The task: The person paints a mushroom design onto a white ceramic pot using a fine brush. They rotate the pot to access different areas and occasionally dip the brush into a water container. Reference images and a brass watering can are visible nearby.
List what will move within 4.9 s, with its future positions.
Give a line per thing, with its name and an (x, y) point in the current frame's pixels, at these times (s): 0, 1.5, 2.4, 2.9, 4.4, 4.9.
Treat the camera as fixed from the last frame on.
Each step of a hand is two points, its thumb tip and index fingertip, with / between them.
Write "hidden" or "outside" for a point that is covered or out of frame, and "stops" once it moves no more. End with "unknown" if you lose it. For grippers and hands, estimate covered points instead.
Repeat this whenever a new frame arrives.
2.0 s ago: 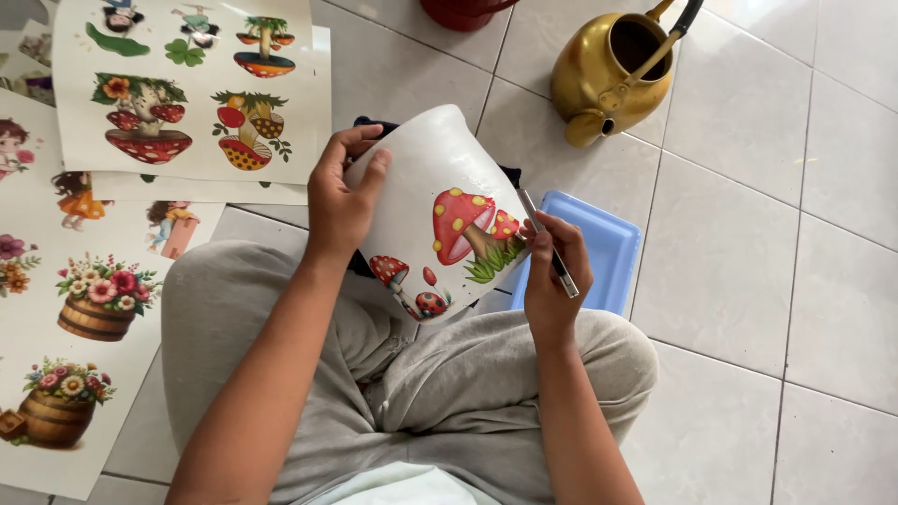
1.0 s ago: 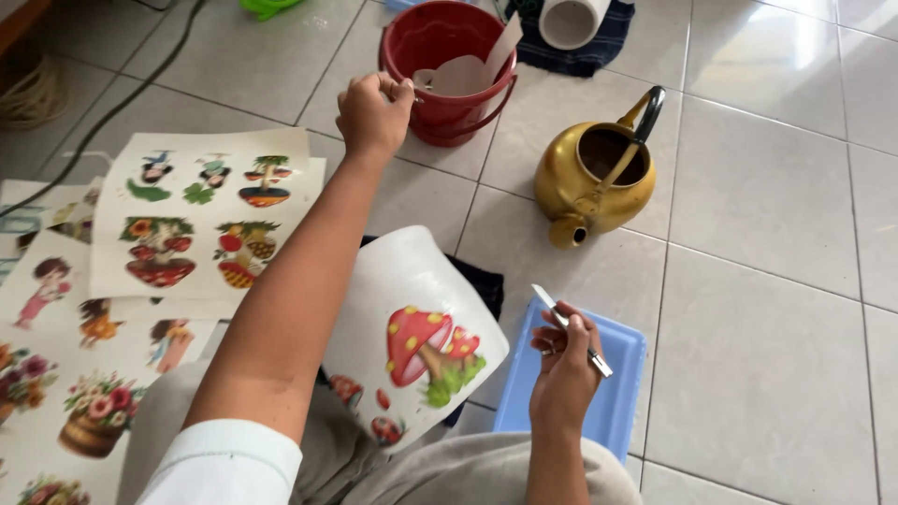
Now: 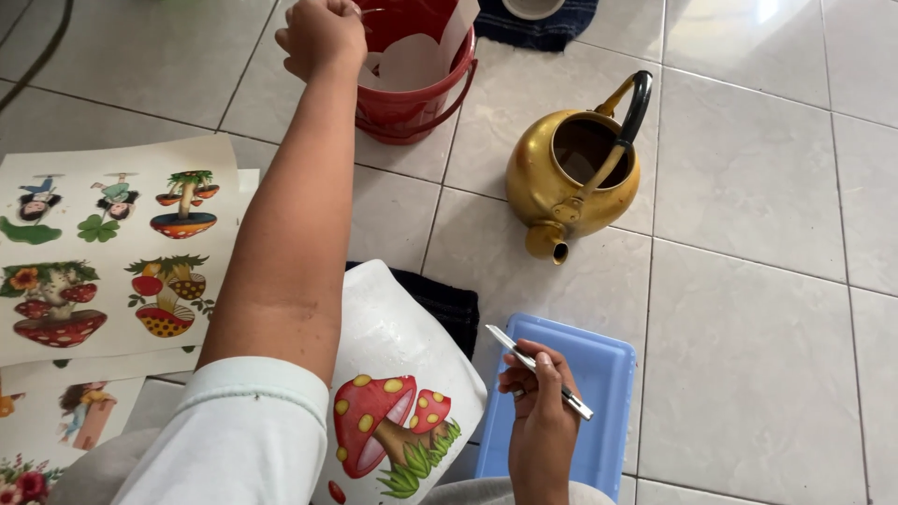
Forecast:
white ceramic pot with mushroom design: (393, 393) (359, 397) (390, 403) (401, 390) stops
silver and black craft knife: (539, 372) (581, 471) (588, 469) (500, 365) (428, 353) (423, 354)
left hand: (345, 14)/(353, 23) (180, 400)/(230, 365) (317, 336)/(317, 375) (314, 360)/(341, 299) stops
right hand: (544, 357)/(519, 348) (564, 440)/(539, 439) (629, 465)/(586, 456) (511, 368)/(495, 356) (419, 347)/(423, 356) (415, 344)/(417, 353)

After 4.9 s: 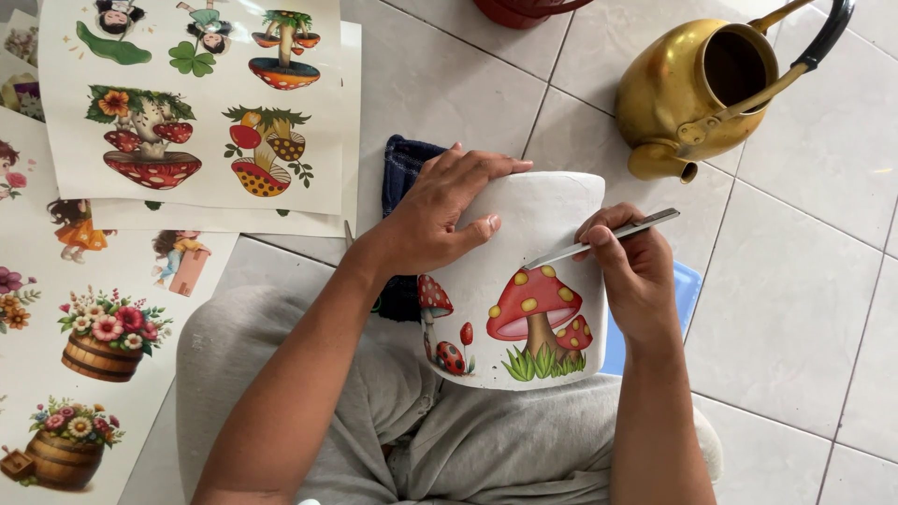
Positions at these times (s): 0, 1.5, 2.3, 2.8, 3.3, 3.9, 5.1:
silver and black craft knife: (602, 238) (602, 238) (611, 247) (612, 268) (608, 273) (599, 282) (595, 316)
left hand: (498, 225)/(529, 170) (521, 269)/(529, 167) (514, 269)/(522, 177) (508, 272)/(516, 178) (501, 271)/(508, 178) (484, 271)/(491, 181) (479, 267)/(486, 178)
right hand: (601, 227)/(588, 237) (600, 231)/(589, 238) (606, 234)/(600, 251) (608, 258)/(600, 268) (608, 264)/(602, 273) (594, 272)/(583, 287) (586, 302)/(588, 328)

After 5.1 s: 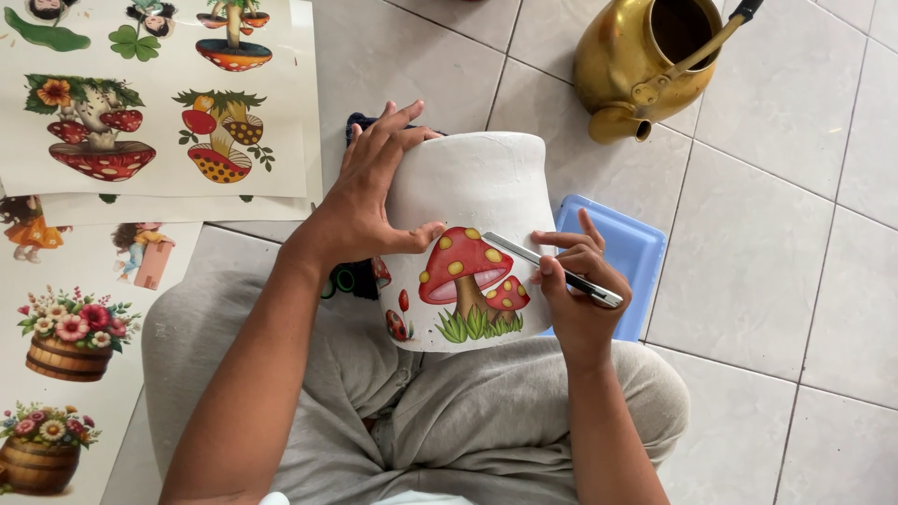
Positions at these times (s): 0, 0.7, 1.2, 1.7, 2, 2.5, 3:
white ceramic pot with mushroom design: (466, 241) (463, 242) (465, 243) (465, 257) (455, 267) (453, 258) (452, 256)
silver and black craft knife: (553, 269) (547, 276) (556, 273) (535, 283) (544, 277) (539, 278) (534, 280)
left hand: (440, 233)/(439, 143) (433, 233)/(434, 143) (405, 173)/(418, 151) (444, 284)/(404, 161) (464, 396)/(415, 249) (460, 363)/(416, 268) (459, 361)/(421, 260)
right hand: (543, 256)/(547, 283) (534, 262)/(543, 289) (535, 270)/(532, 256) (522, 277)/(516, 265) (538, 269)/(528, 255) (532, 267)/(520, 260) (527, 269)/(515, 262)

